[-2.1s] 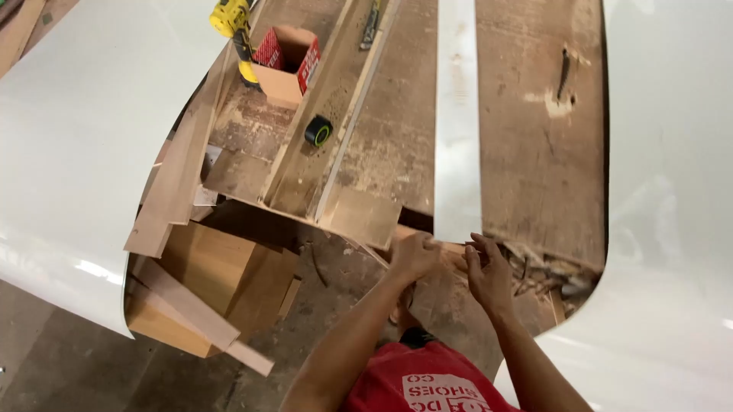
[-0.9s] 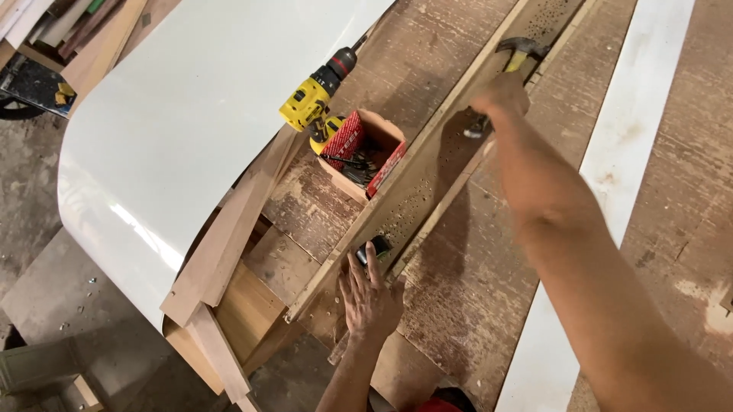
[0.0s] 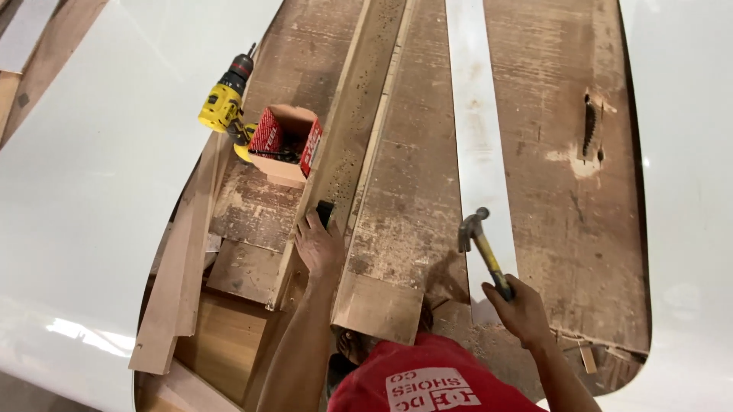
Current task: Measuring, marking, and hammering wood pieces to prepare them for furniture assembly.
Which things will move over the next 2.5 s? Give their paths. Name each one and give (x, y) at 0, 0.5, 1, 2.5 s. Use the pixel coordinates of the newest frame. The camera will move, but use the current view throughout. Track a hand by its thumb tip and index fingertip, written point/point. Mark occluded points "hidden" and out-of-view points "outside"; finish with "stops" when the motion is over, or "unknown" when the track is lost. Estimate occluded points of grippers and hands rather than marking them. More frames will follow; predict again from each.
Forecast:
claw hammer with yellow and black handle: (486, 251) (481, 294) (476, 292) (456, 290)
black and green tape measure: (324, 213) (409, 220) (395, 222) (398, 240)
long wooden channel assembly with end plate: (355, 126) (355, 126) (355, 126) (305, 153)
left hand: (333, 222)/(313, 211) (412, 220)/(397, 210) (399, 231)/(380, 210) (310, 339)/(265, 290)
right hand: (480, 288)/(494, 299) (480, 322)/(502, 315) (479, 320)/(501, 303) (447, 283)/(446, 290)

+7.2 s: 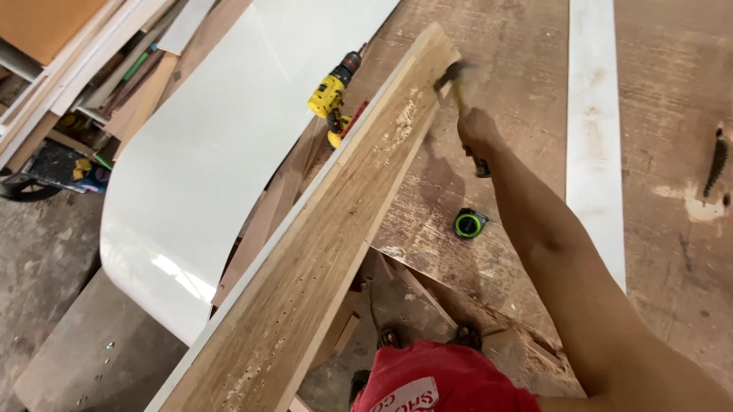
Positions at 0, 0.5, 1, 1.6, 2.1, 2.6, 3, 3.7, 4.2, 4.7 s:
claw hammer with yellow and black handle: (467, 112) (586, 198) (600, 226) stops
black and green tape measure: (468, 223) (468, 223) (468, 223) (555, 253) (563, 322) (461, 371) outside outside outside outside
long wooden channel assembly with end plate: hidden hidden hidden (439, 173) (441, 163) (425, 196) stops
right hand: (466, 105)/(465, 122) (580, 204)/(597, 209) (452, 238)/(476, 200) (552, 251)/(559, 242) (584, 306)/(559, 289) (473, 343)/(452, 339) (418, 407)/(409, 403) outside outside outside

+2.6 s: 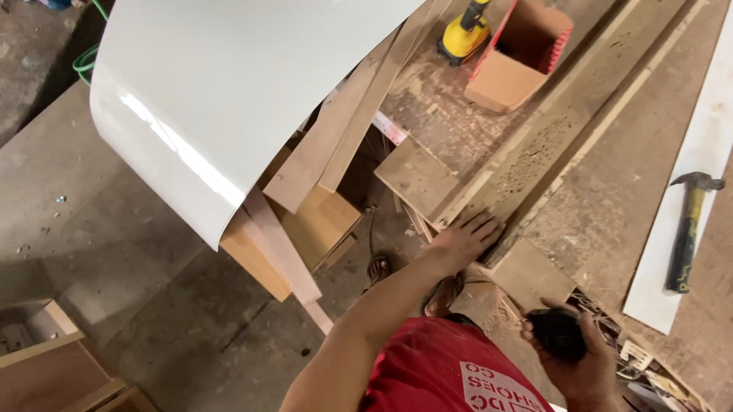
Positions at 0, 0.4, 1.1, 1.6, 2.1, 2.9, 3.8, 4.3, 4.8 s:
black and green tape measure: (557, 334) (491, 376) outside outside outside outside outside outside outside
left hand: (468, 251)/(503, 230) (418, 302)/(426, 292) outside outside outside outside outside outside outside
right hand: (586, 314)/(546, 302) (499, 355)/(481, 348) outside outside outside outside outside outside outside

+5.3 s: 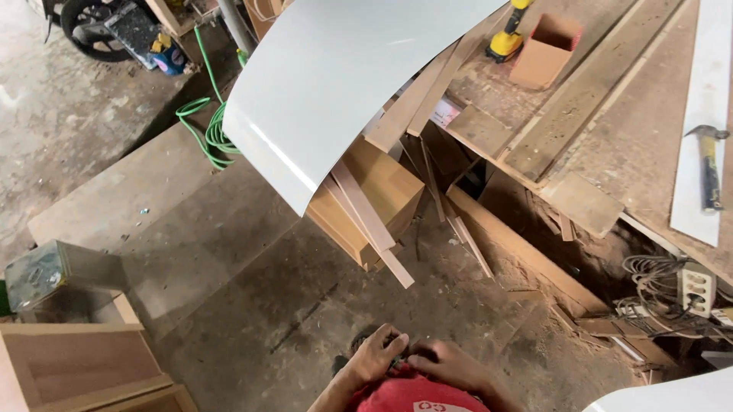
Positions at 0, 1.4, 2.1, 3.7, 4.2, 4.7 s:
black and green tape measure: (396, 353) (292, 323) (164, 219) hidden hidden (165, 116)
left hand: (406, 337)/(400, 346) (299, 324)/(294, 313) (172, 215)/(173, 213) unknown
right hand: (409, 358)/(405, 355) (298, 322)/(303, 320) (171, 179)/(175, 177) outside outside/(145, 3) (141, 139)/(178, 139)

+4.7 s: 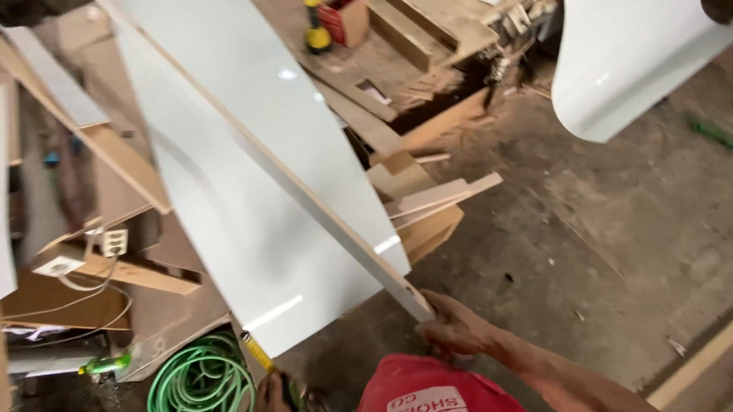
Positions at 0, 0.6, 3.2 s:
black and green tape measure: (281, 390) (444, 269) (527, 20)
long thin pale wood strip: (258, 154) (503, 114) outside
left hand: (290, 364)/(296, 366) (456, 262)/(456, 272) (511, 23)/(512, 30)
right hand: (417, 329)/(401, 300) (594, 237)/(586, 221) outside

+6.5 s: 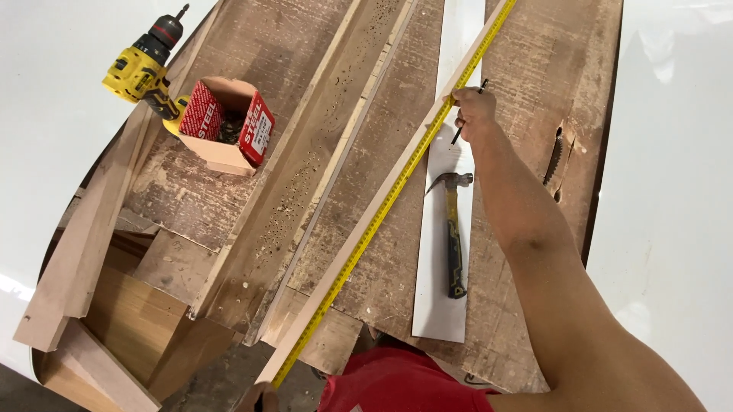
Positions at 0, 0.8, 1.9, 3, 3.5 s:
black and green tape measure: (260, 402) (281, 366) (274, 367) (245, 407) (244, 411)
long thin pale wood strip: (372, 212) (364, 217) (317, 282) stops
dark green pencil: (470, 111) (478, 101) (454, 130) (383, 177) (350, 204)
left hand: (271, 393)/(281, 392) (289, 358)/(299, 358) (279, 357)/(285, 359) (252, 397)/(253, 400) (251, 400)/(251, 397)
right hand: (453, 95)/(456, 94) (459, 87)/(463, 84) (443, 115)/(434, 115) (363, 210)/(359, 199) (345, 233)/(342, 230)

